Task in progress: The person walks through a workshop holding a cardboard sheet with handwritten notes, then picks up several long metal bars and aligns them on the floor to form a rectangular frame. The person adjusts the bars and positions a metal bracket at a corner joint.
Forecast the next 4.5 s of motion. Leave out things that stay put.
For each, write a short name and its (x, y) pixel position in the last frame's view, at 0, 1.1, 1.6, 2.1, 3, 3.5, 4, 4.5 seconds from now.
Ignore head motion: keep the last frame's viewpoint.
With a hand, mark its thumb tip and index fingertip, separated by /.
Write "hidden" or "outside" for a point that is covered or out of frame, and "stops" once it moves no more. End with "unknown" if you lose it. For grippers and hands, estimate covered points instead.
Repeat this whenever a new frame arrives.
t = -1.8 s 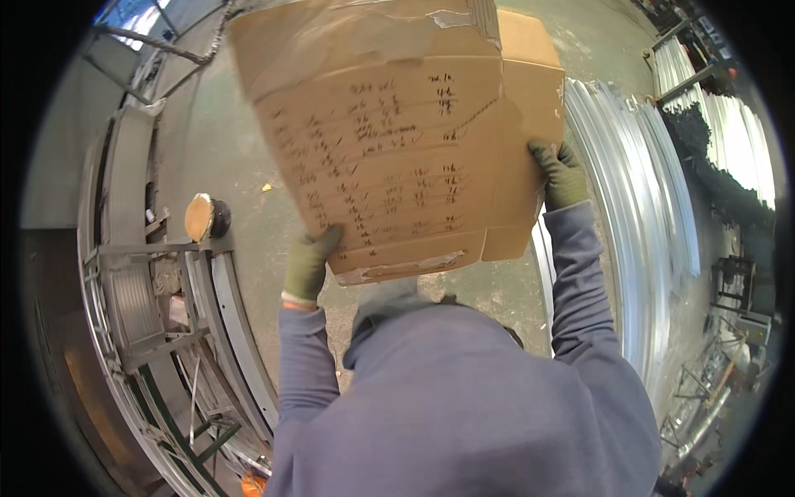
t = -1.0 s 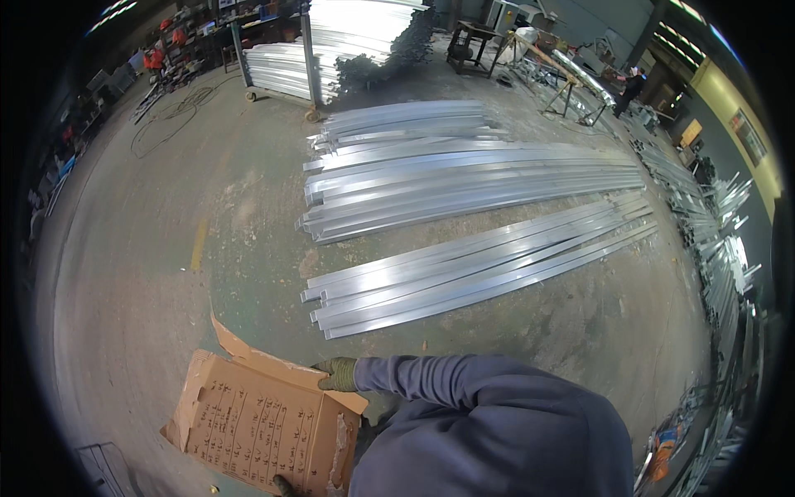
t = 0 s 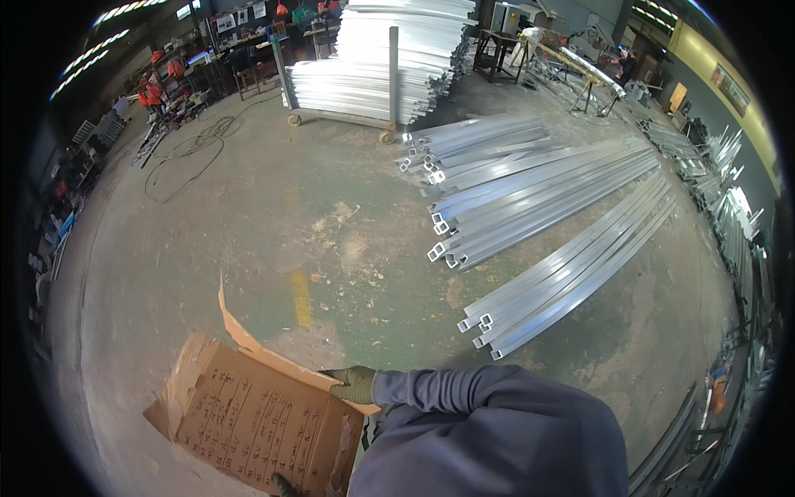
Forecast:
cardboard sheet with handwritten notes: (263, 420) (140, 323) (141, 322) (140, 321) (138, 319) (140, 319) (139, 318) (155, 344)
left hand: (278, 477)/(276, 473) (136, 359)/(140, 358) (137, 358)/(140, 357) (137, 357)/(142, 357) (135, 356)/(140, 356) (137, 355)/(141, 354) (136, 356)/(141, 356) (152, 378)/(159, 380)
right hand: (332, 392)/(318, 371) (172, 286)/(177, 285) (176, 284)/(181, 285) (176, 284)/(181, 285) (170, 283)/(175, 285) (172, 284)/(176, 285) (170, 284)/(176, 285) (181, 307)/(186, 308)

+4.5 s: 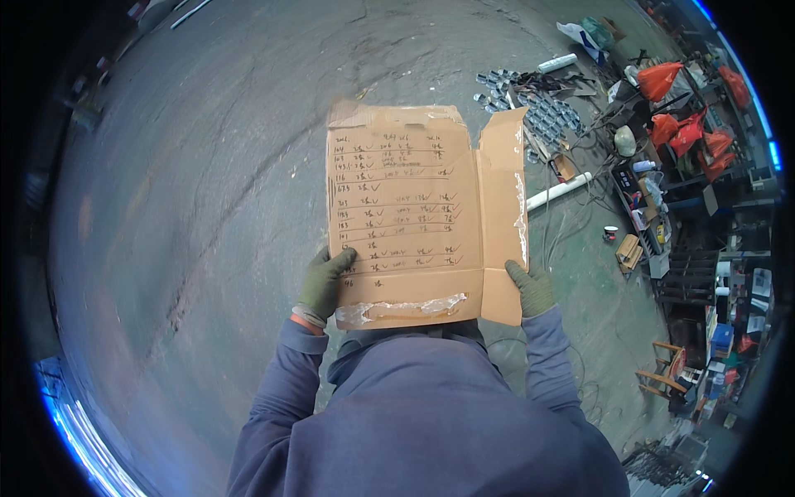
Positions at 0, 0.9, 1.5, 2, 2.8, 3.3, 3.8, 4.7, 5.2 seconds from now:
cardboard sheet with handwritten notes: (411, 217) (447, 154) (468, 154) (421, 165) (436, 108) (441, 169) (447, 183) (455, 175) (410, 189)
left hand: (352, 254)/(356, 247) (394, 201)/(395, 196) (412, 182)/(416, 180) (367, 208)/(371, 202) (296, 224)/(305, 228) (351, 366)/(349, 367) (321, 297)/(324, 298) (350, 345)/(353, 351) (311, 321)/(313, 323)
right hand: (509, 265)/(505, 258) (567, 197)/(562, 194) (587, 272)/(600, 261) (482, 233)/(485, 224) (495, 186)/(493, 175) (510, 226)/(506, 217) (516, 238)/(513, 227) (525, 227)/(519, 219) (477, 246)/(473, 236)

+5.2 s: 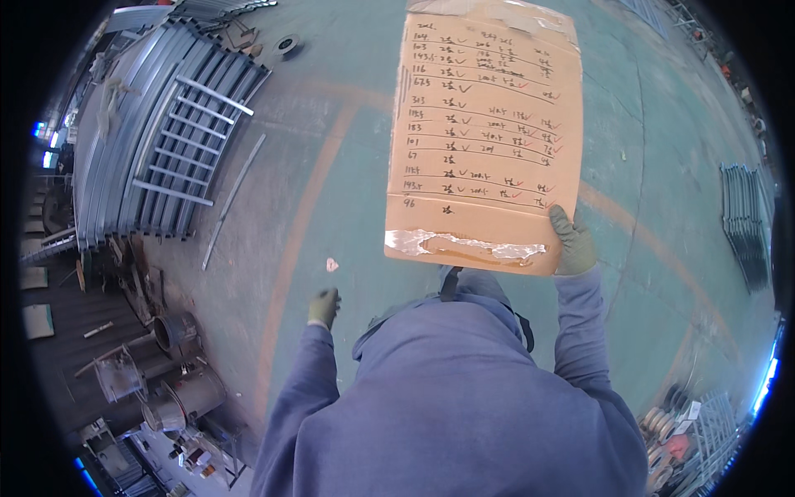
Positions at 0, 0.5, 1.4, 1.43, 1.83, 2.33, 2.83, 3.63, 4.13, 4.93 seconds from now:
cardboard sheet with handwritten notes: (486, 137) (503, 139) (506, 123) (503, 120) (502, 117) (499, 114) (502, 118) (511, 108) (495, 106) (521, 88)
left hand: (336, 289)/(337, 292) (348, 332)/(346, 332) (332, 322)/(334, 326) (333, 329)/(335, 333) (337, 358)/(338, 361) (301, 267)/(302, 270) (327, 351)/(328, 355) (302, 271)/(302, 275) (327, 332)/(328, 336) (278, 266)/(279, 270)
right hand: (557, 206)/(548, 198) (570, 211)/(559, 203) (568, 205)/(556, 198) (569, 204)/(557, 197) (572, 202)/(560, 193) (569, 201)/(556, 191) (571, 203)/(559, 198) (577, 197)/(565, 191) (561, 198)/(551, 190) (591, 185)/(576, 180)

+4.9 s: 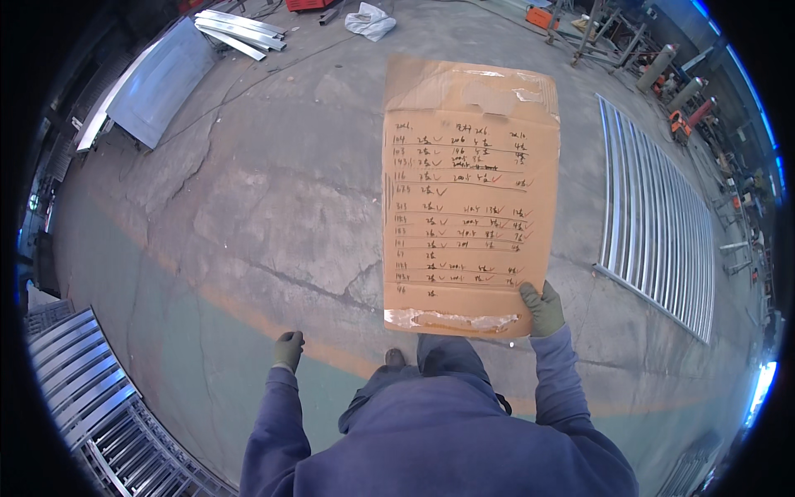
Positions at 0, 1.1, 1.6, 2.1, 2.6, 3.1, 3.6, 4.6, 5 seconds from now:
cardboard sheet with handwritten notes: (470, 203) (498, 409) (452, 178) (302, 65) (282, 3) outside outside outside outside
left hand: (300, 335)/(301, 337) (343, 466)/(346, 461) (403, 224)/(401, 227) (294, 68)/(294, 76) (270, 8)/(270, 13) outside outside outside outside
right hand: (525, 285)/(518, 276) outside (516, 233)/(514, 225) (386, 44)/(397, 46) outside outside outside outside outside

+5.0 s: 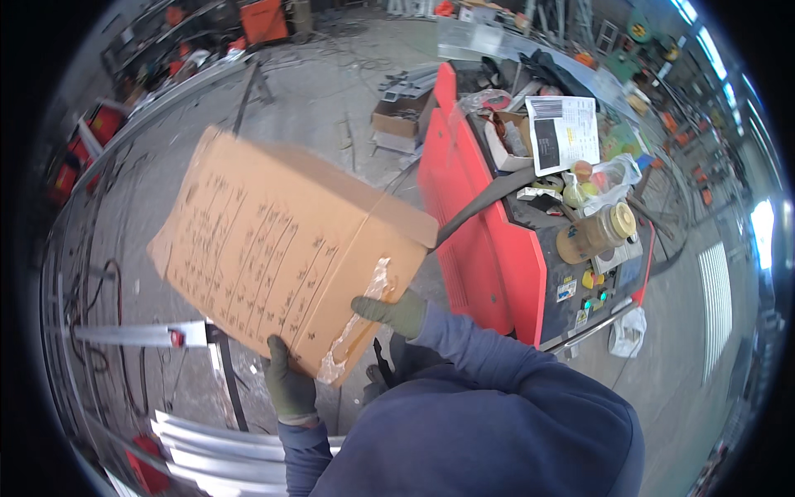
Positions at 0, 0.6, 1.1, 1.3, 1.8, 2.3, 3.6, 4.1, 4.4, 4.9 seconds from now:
cardboard sheet with handwritten notes: (283, 255) (510, 8) (487, 37) (447, 22) (576, 107) (576, 107) (576, 107) (576, 107) (576, 107) hidden
left hand: (270, 339)/(274, 318) (274, 160)/(281, 164) (269, 115)/(275, 121) (240, 121)/(245, 127) (192, 184)/(198, 188) (211, 140)/(215, 147) (245, 114)/(246, 123) (266, 162)/(273, 170) (265, 247)/(274, 256) (223, 399)/(233, 401)
right hand: (356, 303)/(348, 281) (502, 39)/(505, 43) (485, 49)/(487, 55) (425, 51)/(441, 59) (265, 105)/(272, 110) (260, 99)/(265, 103) (255, 91)/(256, 96) (189, 184)/(190, 193) (182, 265)/(186, 275) (179, 433)/(179, 416)

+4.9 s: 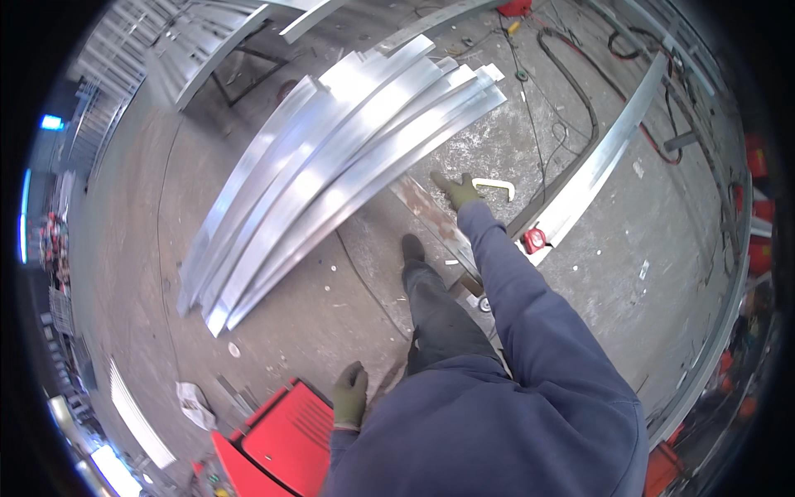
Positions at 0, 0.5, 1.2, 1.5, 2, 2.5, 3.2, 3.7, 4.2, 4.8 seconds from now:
bunch of long silver metal bars: (366, 189) (390, 109) (428, 124) (429, 115) (438, 104) (468, 133) (454, 131) (407, 135) (391, 124) (391, 124)
bunch of long silver metal bars: (330, 158) (330, 158) (330, 158) (330, 158) (330, 158) (330, 158) (330, 158) (330, 158) (354, 82) (364, 105)
left hand: (363, 370)/(359, 362) (338, 195)/(338, 196) (425, 107)/(423, 101) (421, 115)/(418, 109) (420, 98)/(413, 89) (409, 151)/(399, 146) (431, 140)/(414, 137) (362, 112)/(353, 99) (359, 85)/(341, 74) (347, 106)/(335, 97)
right hand: (430, 173)/(464, 173) (437, 70)/(461, 78) (478, 102)/(473, 111) (477, 74)/(501, 87) (484, 61)/(486, 73) (533, 67)/(532, 84) (526, 69)/(527, 78) (486, 81)/(501, 110) (418, 51)/(424, 62) (436, 79)/(440, 99)

